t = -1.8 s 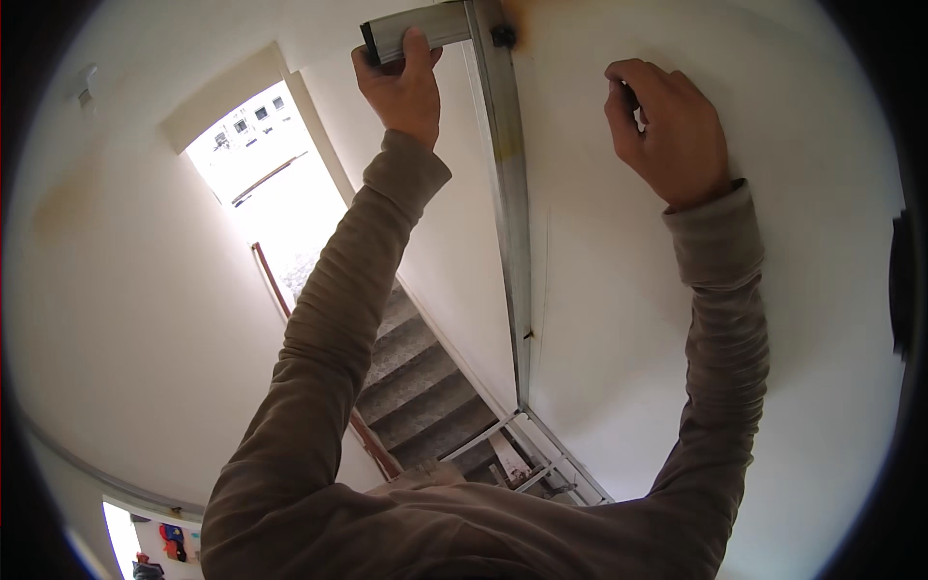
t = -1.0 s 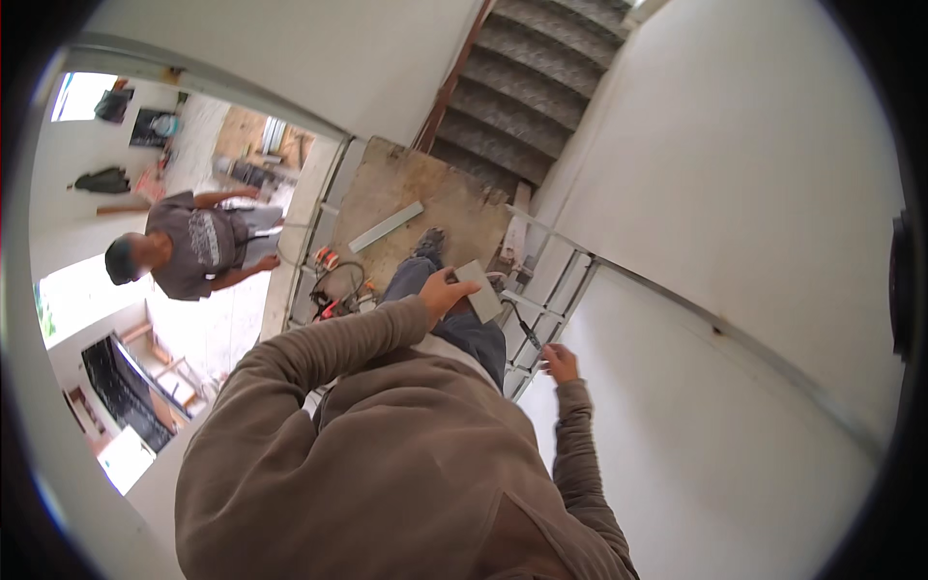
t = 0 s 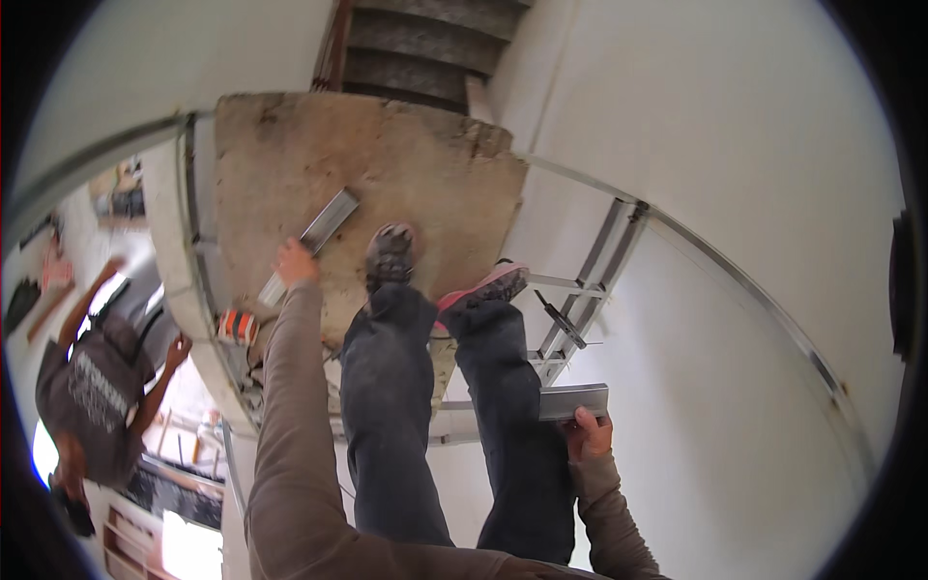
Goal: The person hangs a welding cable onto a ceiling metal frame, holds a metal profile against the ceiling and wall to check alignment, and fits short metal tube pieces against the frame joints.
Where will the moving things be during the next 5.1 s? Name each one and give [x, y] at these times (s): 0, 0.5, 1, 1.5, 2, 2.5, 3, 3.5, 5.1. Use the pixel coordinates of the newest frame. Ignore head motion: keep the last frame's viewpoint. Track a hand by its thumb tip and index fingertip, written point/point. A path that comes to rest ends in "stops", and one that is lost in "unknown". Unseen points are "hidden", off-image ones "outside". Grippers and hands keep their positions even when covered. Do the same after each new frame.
short rectangular metal tube: [573, 403] [626, 479] hidden hidden hidden hidden hidden hidden hidden
long rectangular metal tube: [307, 246] [294, 304] hidden hidden hidden hidden hidden hidden hidden
left hand: [313, 258]/[291, 240] [325, 336]/[297, 281] unknown
right hand: [580, 403]/[581, 390] [637, 481]/[642, 467] unknown

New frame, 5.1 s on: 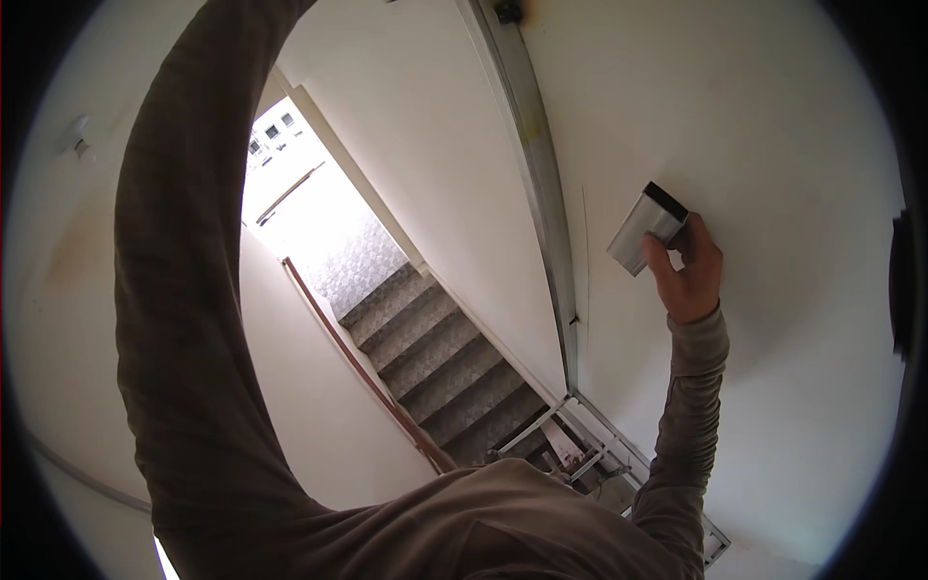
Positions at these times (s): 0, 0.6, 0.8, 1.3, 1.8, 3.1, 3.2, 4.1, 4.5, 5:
short rectangular metal tube: [647, 229] [603, 249] [482, 288] [426, 236] [671, 163] [646, 177] [641, 187] [644, 191] [650, 175] [624, 154]
long rectangular metal tube: hidden [368, 156] [391, 196] [349, 117] outside outside outside outside outside outside
left hand: outside [350, 139]/[365, 137] [376, 194]/[393, 198] [321, 130]/[354, 105] outside outside outside outside unknown
right hand: [655, 235]/[663, 215] [621, 218]/[577, 200] [487, 252]/[463, 237] [417, 219]/[420, 212] [668, 155]/[679, 142] [646, 188]/[664, 170] [646, 194]/[662, 178] [648, 198]/[664, 179] [653, 179]/[672, 157] [643, 131]/[624, 118]

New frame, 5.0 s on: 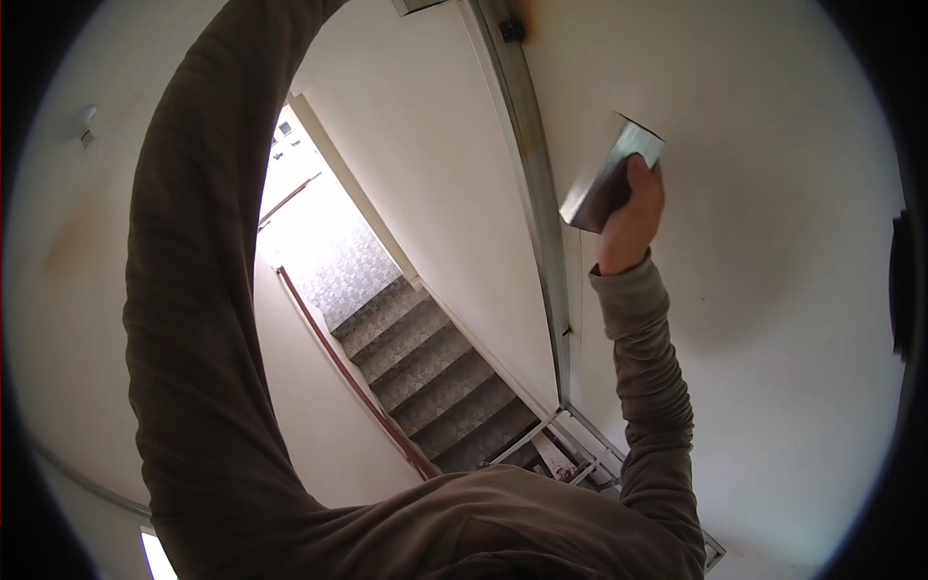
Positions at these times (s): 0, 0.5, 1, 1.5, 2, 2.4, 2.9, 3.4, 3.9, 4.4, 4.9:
short rectangular metal tube: [612, 173] [422, 37] [419, 42] [415, 40] [415, 40] [414, 42] [418, 41] [422, 38] stops
long rectangular metal tube: [418, 4] outside outside outside outside outside outside outside stops
right hand: [630, 151]/[613, 140] [443, 35]/[418, 37] [437, 39]/[417, 44] [433, 40]/[412, 36] [436, 24]/[414, 21] [435, 22]/[413, 21] [416, 10]/[411, 15] [421, 8]/[416, 10] [434, 5]/[424, 4] stops

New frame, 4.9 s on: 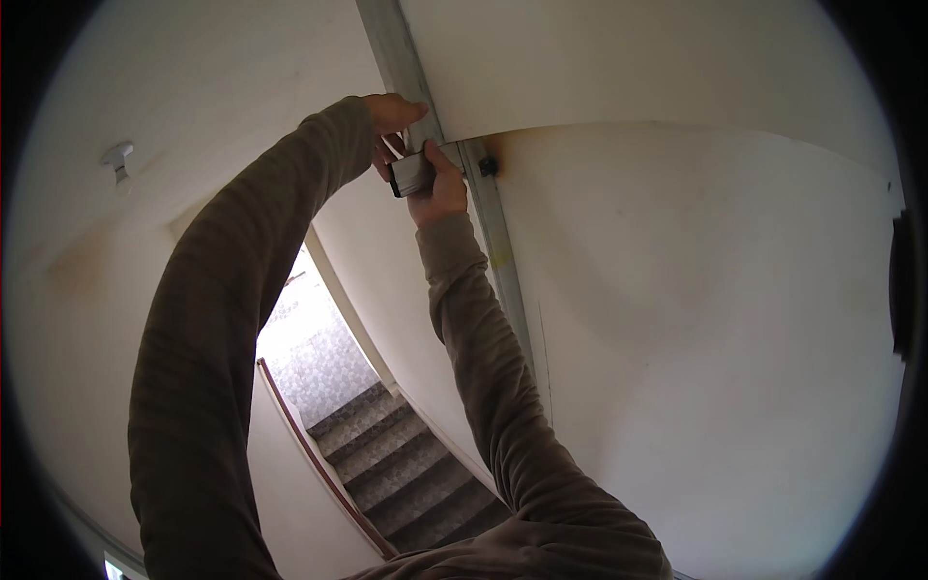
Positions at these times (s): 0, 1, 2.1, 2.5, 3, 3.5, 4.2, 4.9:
short rectangular metal tube: [425, 170] [431, 161] [416, 162] [412, 182] [419, 192] [404, 171] [418, 163] [416, 161]
long rectangular metal tube: [394, 51] [416, 133] [406, 128] [414, 137] hidden hidden [413, 138] hidden
left hand: [433, 102]/[406, 116] [425, 97]/[411, 114] [422, 104]/[400, 114] [441, 110]/[409, 115] [439, 109]/[411, 112] [402, 101]/[384, 114] [433, 108]/[407, 113] unknown
right hand: [437, 138]/[424, 134] [438, 154]/[435, 148] [438, 164]/[426, 155] [432, 179]/[425, 165] [434, 179]/[410, 171] [424, 166]/[404, 158] [432, 159]/[415, 157] [428, 158]/[413, 158]

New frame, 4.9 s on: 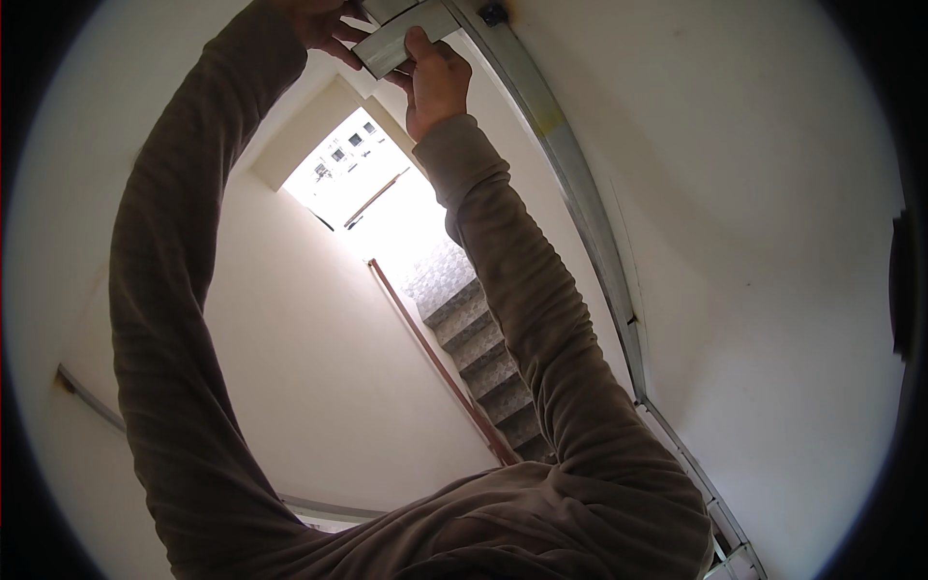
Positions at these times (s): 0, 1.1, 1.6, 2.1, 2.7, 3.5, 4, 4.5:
short rectangular metal tube: [405, 36] [405, 37] [404, 37] [403, 39] [405, 39] [414, 51] [417, 67] [405, 62]
right hand: [415, 28]/[404, 34] [412, 29]/[402, 36] [405, 41]/[399, 43] [418, 51]/[408, 50] [418, 41]/[408, 38] [428, 48]/[413, 44] [423, 47]/[404, 49] [424, 42]/[402, 49]

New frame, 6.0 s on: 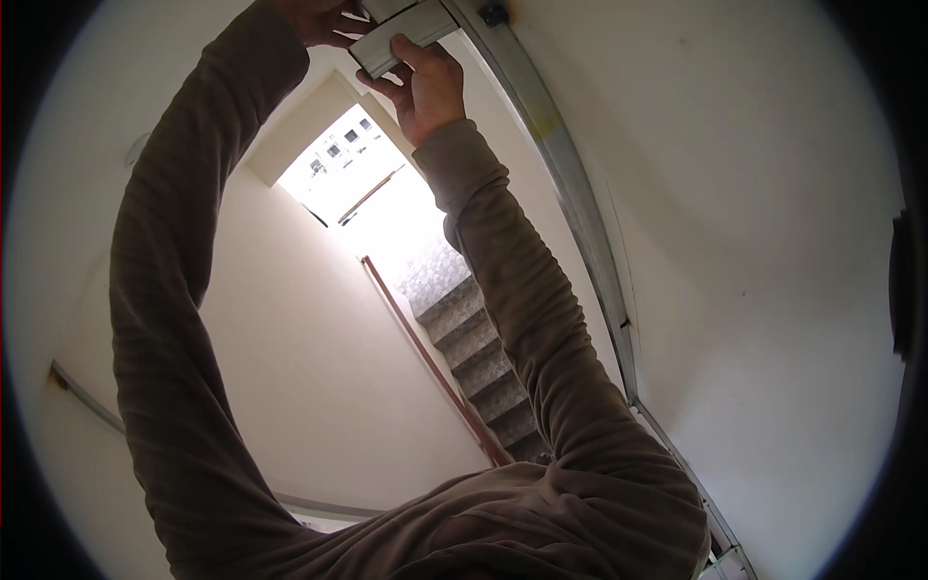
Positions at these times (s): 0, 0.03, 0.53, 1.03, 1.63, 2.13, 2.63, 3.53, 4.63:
short rectangular metal tube: [402, 36] [401, 35] [404, 36] [402, 33] [406, 36] [408, 37] [404, 35] [440, 170] [755, 220]
right hand: [401, 35]/[395, 26] [401, 35]/[396, 26] [404, 31]/[396, 24] [405, 28]/[398, 21] [413, 28]/[431, 8] [419, 28]/[436, 1] [415, 26]/[425, 4] [456, 134]/[432, 146] [764, 206]/[767, 184]

